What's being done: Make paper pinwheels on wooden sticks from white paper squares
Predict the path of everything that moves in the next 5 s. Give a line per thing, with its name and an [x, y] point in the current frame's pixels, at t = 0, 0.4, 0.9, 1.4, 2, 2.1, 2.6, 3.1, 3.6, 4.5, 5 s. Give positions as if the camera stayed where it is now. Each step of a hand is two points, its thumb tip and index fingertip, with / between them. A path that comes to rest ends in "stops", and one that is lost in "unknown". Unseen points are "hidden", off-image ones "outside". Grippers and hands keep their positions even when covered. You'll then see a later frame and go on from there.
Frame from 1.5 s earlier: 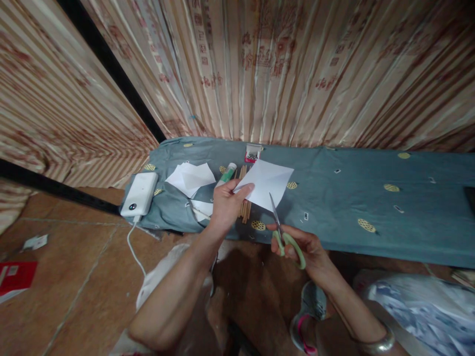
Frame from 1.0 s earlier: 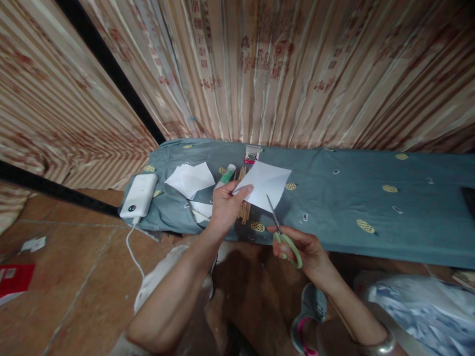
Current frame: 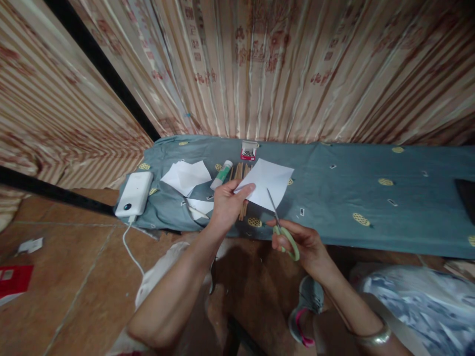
white paper square: [266, 184] [269, 184] [270, 185] [265, 182] [274, 225] [276, 224] [284, 206] [258, 183] [265, 188] stops
green-handled scissors: [279, 225] [281, 225] [282, 226] [276, 233] [303, 213] [302, 213] [310, 205] [287, 242] [286, 240] stops
left hand: [257, 186]/[253, 188] [258, 187]/[256, 185] [259, 187]/[257, 185] [255, 184]/[253, 183] [268, 218]/[265, 221] [273, 216]/[269, 216] [287, 215]/[281, 210] [262, 189]/[255, 184] [267, 194]/[260, 189] [268, 195]/[261, 191] [266, 199]/[261, 195]
right hand: [276, 238]/[268, 225] [278, 237]/[270, 226] [279, 237]/[270, 227] [272, 245]/[265, 233] [289, 230]/[294, 208] [286, 226]/[290, 210] [290, 214]/[295, 203] [284, 257]/[274, 244] [281, 258]/[272, 246] [280, 256]/[273, 245] [279, 253]/[273, 245]

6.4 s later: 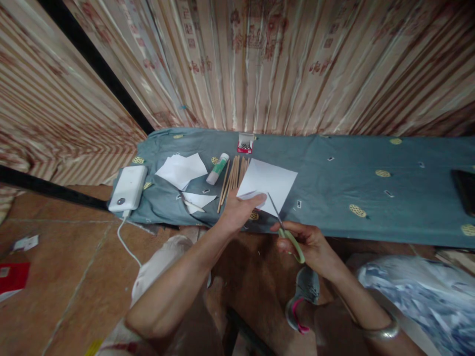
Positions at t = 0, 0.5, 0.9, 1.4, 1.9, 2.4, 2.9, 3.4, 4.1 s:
white paper square: [268, 185] [269, 185] [269, 185] [259, 178] [286, 210] [296, 200] [269, 176] [270, 179] [274, 182]
green-handled scissors: [283, 228] [283, 228] [283, 228] [286, 235] [323, 200] [329, 196] [305, 218] [298, 229] [298, 230]
left hand: [268, 196]/[262, 193] [268, 196]/[263, 194] [269, 197]/[263, 194] [261, 188]/[254, 183] [274, 213]/[274, 215] [293, 207]/[287, 205] [267, 180]/[262, 184] [266, 182]/[261, 186] [269, 185]/[265, 191]
right hand: [275, 243]/[271, 235] [275, 242]/[273, 235] [274, 243]/[274, 235] [279, 250]/[274, 243] [306, 211]/[304, 199] [306, 199]/[311, 194] [304, 229]/[287, 218] [298, 246]/[281, 233] [294, 248]/[282, 236]

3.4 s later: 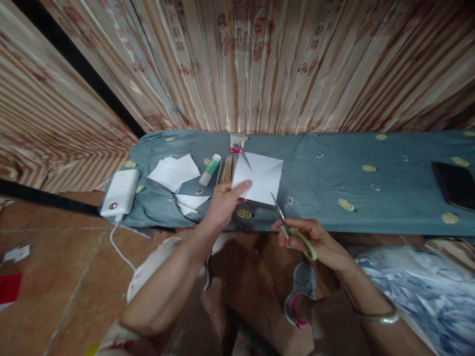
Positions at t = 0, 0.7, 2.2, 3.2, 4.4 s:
white paper square: [258, 178] [262, 180] [264, 184] stops
left hand: [254, 181]/[251, 186] [258, 184]/[255, 190] [260, 187]/[258, 192] stops

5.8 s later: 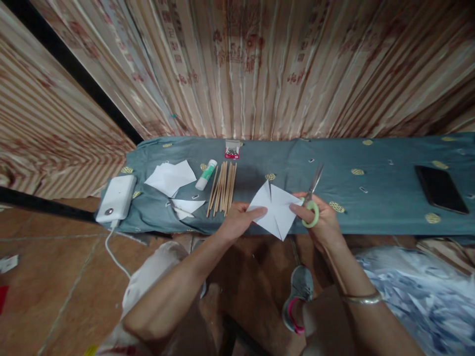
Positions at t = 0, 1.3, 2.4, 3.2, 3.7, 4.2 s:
white paper square: [274, 210] [288, 194] [260, 182] [248, 176] [252, 177] [253, 177]
green-handled scissors: [311, 198] [328, 192] [281, 199] [264, 225] stops
left hand: [270, 210]/[267, 214] [252, 197]/[253, 201] [266, 193]/[262, 190] [251, 188]/[247, 186] stops
right hand: [289, 206]/[293, 197] [305, 194]/[312, 190] [263, 202]/[269, 198] [256, 231]/[251, 229] stops

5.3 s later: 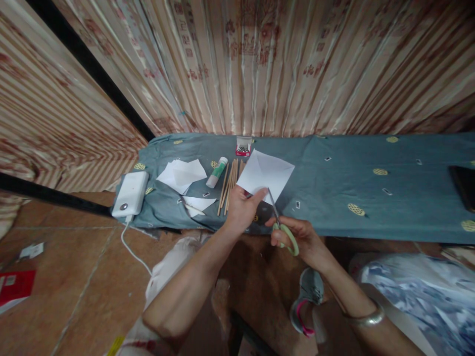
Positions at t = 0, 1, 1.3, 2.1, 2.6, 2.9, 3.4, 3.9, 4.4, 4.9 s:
white paper square: [266, 175] [269, 179] [269, 179] [270, 180] [264, 177] [269, 188] [277, 201] stops
green-handled scissors: [279, 222] [280, 221] [280, 221] [281, 220] [279, 229] [322, 213] [331, 190] [321, 191] stops
left hand: [268, 189]/[264, 185] [272, 193]/[268, 188] [273, 193]/[268, 187] [273, 194]/[269, 188] [268, 190]/[264, 181] [274, 197]/[267, 190] [264, 202]/[262, 181] [279, 227]/[284, 214] [275, 230]/[285, 212] [274, 224]/[283, 212]
right hand: [271, 232]/[268, 228] [271, 231]/[268, 225] [270, 232]/[269, 226] [270, 231]/[270, 226] [269, 241]/[270, 234] [317, 220]/[326, 211] [322, 194]/[336, 191] [323, 196]/[327, 195] [281, 193]/[274, 193] [277, 183]/[272, 185]

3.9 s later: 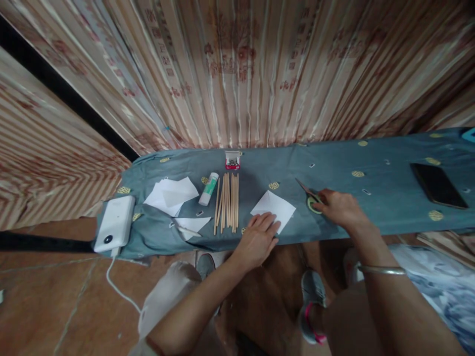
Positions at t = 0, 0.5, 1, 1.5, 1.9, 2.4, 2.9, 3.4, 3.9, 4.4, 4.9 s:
green and white glue stick: [209, 189] [209, 189] [209, 189] [209, 189] [209, 189] [209, 189] [210, 189] [211, 185] [276, 199] [305, 189] [301, 195]
white glue stick cap: [204, 200] [204, 200] [204, 200] [204, 200] [204, 200] [204, 200] [202, 196] [199, 193] [259, 210] [243, 192] [254, 194]
left hand: [278, 240]/[281, 225] [274, 243]/[281, 223] [273, 237]/[280, 224] [270, 243]/[274, 216] [269, 242]/[274, 222] [268, 242]/[273, 222] [212, 199]/[210, 185] [205, 193]/[207, 187] [265, 209]/[263, 205] [252, 194]/[250, 190] [256, 197]/[261, 184]
right hand: [314, 203]/[317, 201] [275, 205]/[269, 205] [270, 195]/[265, 196] [273, 202]/[279, 184] [278, 226]/[285, 196] [284, 206]/[286, 191] [286, 201]/[287, 189] [273, 200]/[269, 190] [270, 205]/[265, 201] [305, 186]/[301, 191] [300, 191]/[299, 194]

